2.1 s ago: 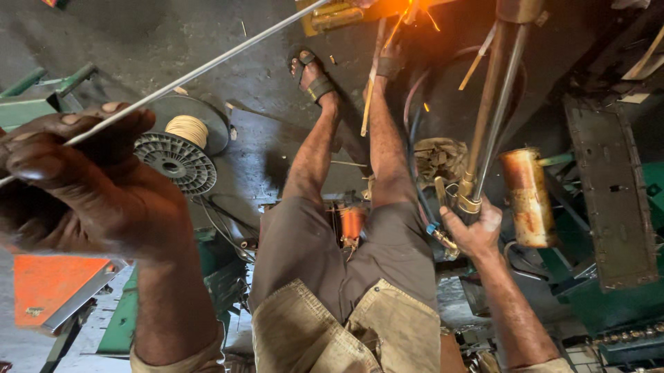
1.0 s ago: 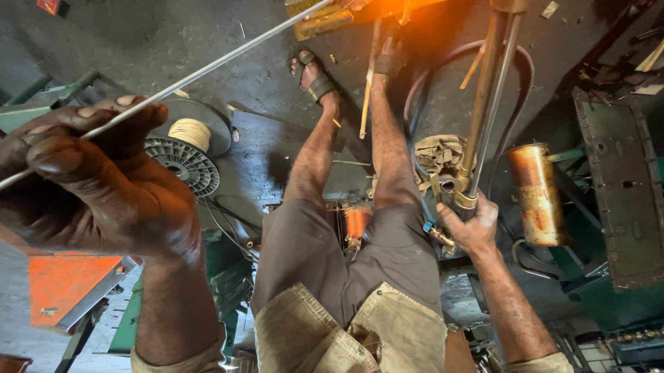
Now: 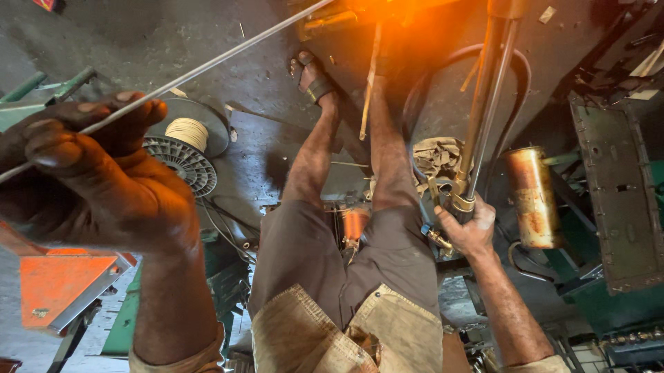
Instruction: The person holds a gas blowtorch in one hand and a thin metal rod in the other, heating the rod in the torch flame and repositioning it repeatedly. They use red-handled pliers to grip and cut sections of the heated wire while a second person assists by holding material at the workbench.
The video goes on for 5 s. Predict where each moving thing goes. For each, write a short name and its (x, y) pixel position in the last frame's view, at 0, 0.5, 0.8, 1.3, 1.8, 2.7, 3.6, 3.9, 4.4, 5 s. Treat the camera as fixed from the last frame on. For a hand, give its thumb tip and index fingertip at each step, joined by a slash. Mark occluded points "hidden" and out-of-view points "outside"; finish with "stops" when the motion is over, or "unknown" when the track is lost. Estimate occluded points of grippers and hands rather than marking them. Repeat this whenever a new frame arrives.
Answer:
brass gas blowtorch: (479, 128) (480, 128) (479, 128) (484, 130) (481, 129) (481, 130) (484, 132) (485, 131) (501, 139) (344, 233)
thin metal rod: (171, 85) (175, 88) (175, 91) (186, 84) (184, 71) (185, 68) (177, 58) (180, 55) (165, 46) (105, 237)
left hand: (55, 140)/(64, 129) (58, 146)/(64, 137) (66, 152)/(53, 142) (98, 117)/(84, 103) (83, 100)/(66, 90) (89, 98)/(77, 87) (90, 84)/(85, 82) (92, 81)/(93, 81) (77, 77)/(69, 75) (94, 256)/(86, 269)
right hand: (439, 207)/(450, 193) (439, 207)/(449, 193) (439, 208)/(449, 194) (440, 209)/(450, 194) (440, 209)/(450, 192) (441, 210)/(450, 192) (440, 210)/(450, 195) (440, 209)/(451, 192) (445, 218)/(457, 206) (412, 259)/(419, 234)

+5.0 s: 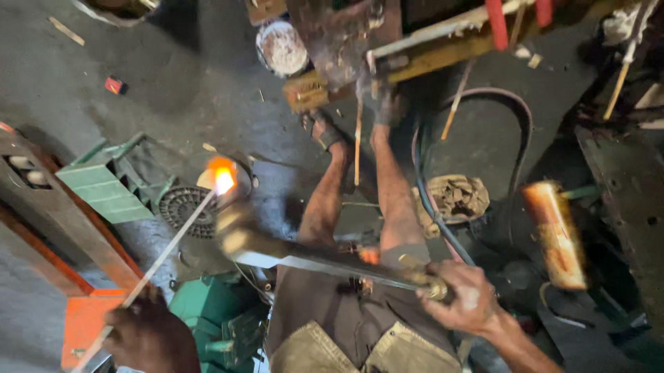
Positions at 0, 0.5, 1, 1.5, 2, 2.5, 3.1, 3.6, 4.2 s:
brass gas blowtorch: (358, 269) (319, 282) (300, 288) (291, 289) (272, 297) (267, 298) (274, 298) (271, 301) (275, 308)
thin metal rod: (148, 275) (230, 242) (250, 242) (257, 245) (286, 234) (287, 234) (300, 239) (297, 242) (300, 248)
red-handled pliers: (518, 10) (518, 10) (518, 10) (518, 10) (518, 10) (518, 10) (518, 10) (518, 10) outside
left hand: (138, 292)/(131, 304) (219, 272)/(221, 262) (242, 283)/(239, 271) (254, 284)/(251, 272) (272, 300)/(286, 266) (274, 291)/(289, 266) (282, 277)/(299, 269) (282, 280)/(297, 272) (285, 286)/(296, 271)
right hand: (426, 295)/(431, 269) (401, 293)/(392, 258) (391, 288)/(374, 251) (379, 289)/(357, 250) (361, 294)/(341, 259) (344, 293)/(330, 262) (355, 296)/(337, 261) (467, 157)/(480, 136) outside

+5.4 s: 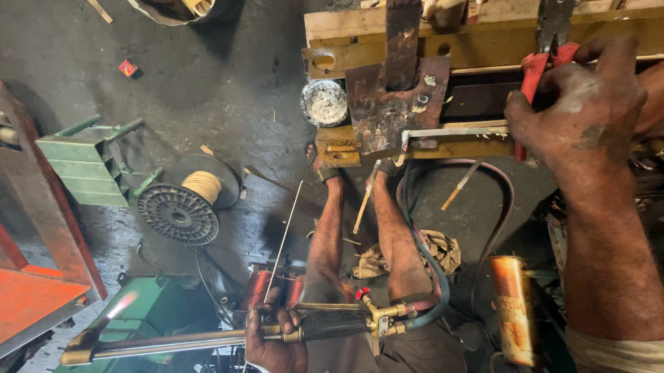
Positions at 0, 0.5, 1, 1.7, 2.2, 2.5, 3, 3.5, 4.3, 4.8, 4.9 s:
brass gas blowtorch: (230, 338) (228, 334) (225, 332) (216, 322) (213, 318) (211, 318) (210, 317) (208, 310) (191, 291) (188, 299) (191, 302)
thin metal rod: (273, 276) (271, 276) (271, 272) (264, 267) (264, 262) (263, 262) (262, 261) (260, 257) (244, 248) (240, 263) (242, 264)
red-handled pliers: (548, 67) (551, 66) (589, 85) (458, 210) (443, 196) (441, 196) (434, 181) (433, 170) (469, 244) (482, 225) (486, 212)
left hand: (247, 315)/(265, 302) (247, 314)/(261, 296) (249, 309)/(264, 301) (242, 301)/(257, 293) (240, 298)/(255, 292) (239, 298)/(255, 293) (238, 300)/(250, 292) (237, 290)/(249, 286) (220, 275)/(232, 271) (224, 279)/(236, 275) (226, 283)/(238, 278)
right hand: (524, 104)/(547, 80) (525, 102)/(552, 81) (571, 119)/(584, 101) (439, 262)/(447, 225) (422, 240)/(424, 237) (420, 241)/(422, 238) (419, 228)/(411, 227) (410, 212)/(409, 222) (449, 287)/(445, 278) (464, 259)/(468, 256) (469, 246)/(467, 245)

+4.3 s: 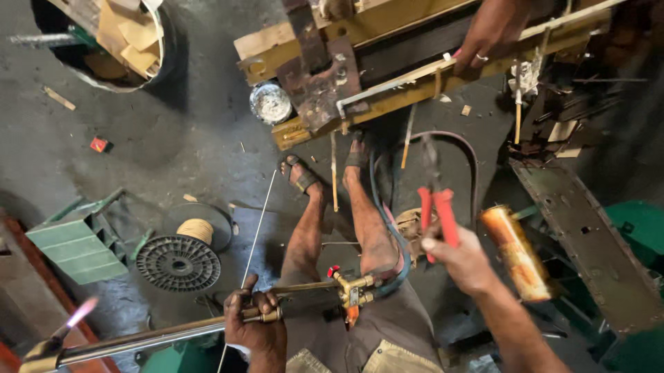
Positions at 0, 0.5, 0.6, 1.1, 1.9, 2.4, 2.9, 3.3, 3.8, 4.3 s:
brass gas blowtorch: (207, 325) (206, 331) (210, 332) (232, 339) (251, 339) (253, 340) (244, 344) (236, 347) (243, 351) (248, 346)
thin metal rod: (247, 271) (246, 285) (249, 285) (266, 283) (280, 286) (280, 291) (274, 284) (270, 284) (277, 293) (282, 289)
red-handled pliers: (436, 197) (443, 180) (442, 169) (446, 137) (425, 161) (381, 145) (483, 127) (477, 100) (492, 96) (494, 95)
left hand: (231, 303)/(242, 296) (236, 304)/(246, 297) (238, 306)/(248, 298) (256, 312)/(266, 302) (275, 309)/(281, 299) (278, 312)/(282, 301) (269, 315)/(275, 304) (264, 317)/(272, 306) (272, 319)/(278, 307) (278, 315)/(284, 304)
right hand: (434, 240)/(429, 236) (441, 216)/(445, 213) (441, 203)/(440, 204) (446, 172)/(448, 177) (435, 201)/(435, 196) (384, 181)/(378, 184) (469, 165)/(461, 164) (467, 134)/(459, 138) (476, 133)/(481, 136) (477, 136)/(482, 138)

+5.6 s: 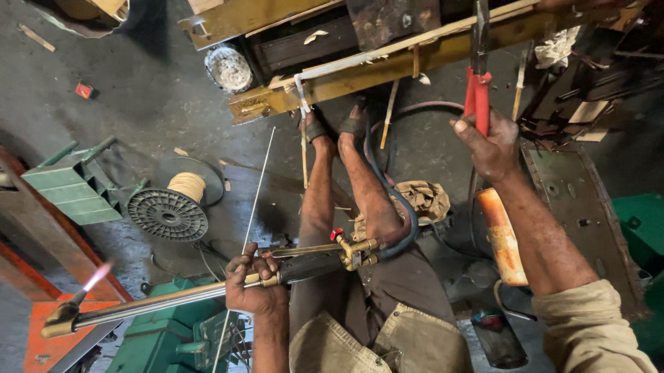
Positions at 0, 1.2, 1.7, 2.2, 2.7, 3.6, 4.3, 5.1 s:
brass gas blowtorch: (207, 291) (183, 273) (186, 268) (186, 265) (188, 265) (183, 268) (186, 259) (190, 261)
thin metal rod: (244, 249) (221, 238) (226, 236) (224, 236) (225, 237) (220, 233) stops
red-handled pliers: (478, 76) (476, 95) (476, 103) (456, 108) (465, 135) (553, 40) (526, 53) (502, 120)
left hand: (239, 271)/(244, 261) (213, 257)/(221, 246) (218, 253)/(224, 242) (217, 249)/(223, 240) (220, 251)/(226, 240) (213, 254)/(220, 242) (214, 251)/(221, 239) (215, 248)/(222, 238)
right hand: (455, 119)/(458, 121) (459, 142)/(461, 135) (465, 146)/(469, 140) (436, 137)/(446, 134) (471, 182)/(488, 148) (552, 38)/outside (537, 60)/(593, 21) (489, 124)/(528, 106)

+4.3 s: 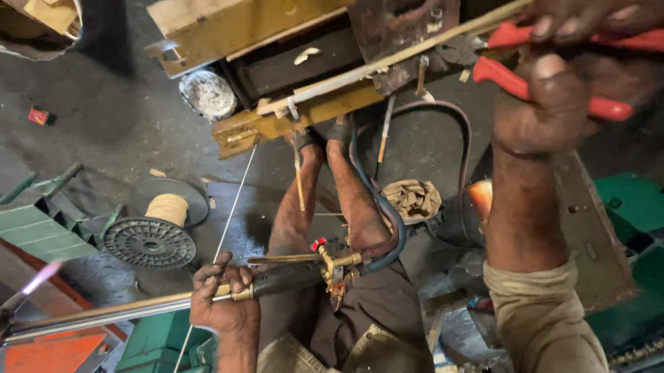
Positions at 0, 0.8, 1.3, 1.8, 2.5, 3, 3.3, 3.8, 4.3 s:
brass gas blowtorch: (176, 301) (181, 302) (188, 298) (189, 295) (194, 292) (191, 301) (191, 308) (195, 341) (218, 321)
thin metal rod: (215, 259) (213, 261) (219, 258) (222, 258) (225, 254) (224, 253) (226, 253) (232, 277) (202, 314)
red-handled pliers: (529, 60) (519, 138) (529, 96) (520, 41) outside outside outside outside hidden
left hand: (206, 287)/(213, 273) (208, 284)/(214, 271) (215, 283)/(220, 269) (218, 280)/(224, 268) (219, 277)/(226, 266) (218, 283)/(225, 272) (221, 290)/(227, 280) (227, 313)/(233, 298) (193, 348)/(202, 304)
right hand: (549, 71)/(612, 29) (514, 150)/(562, 133) (542, 121)/(576, 97) (543, 51)/(569, 10) outside outside unknown

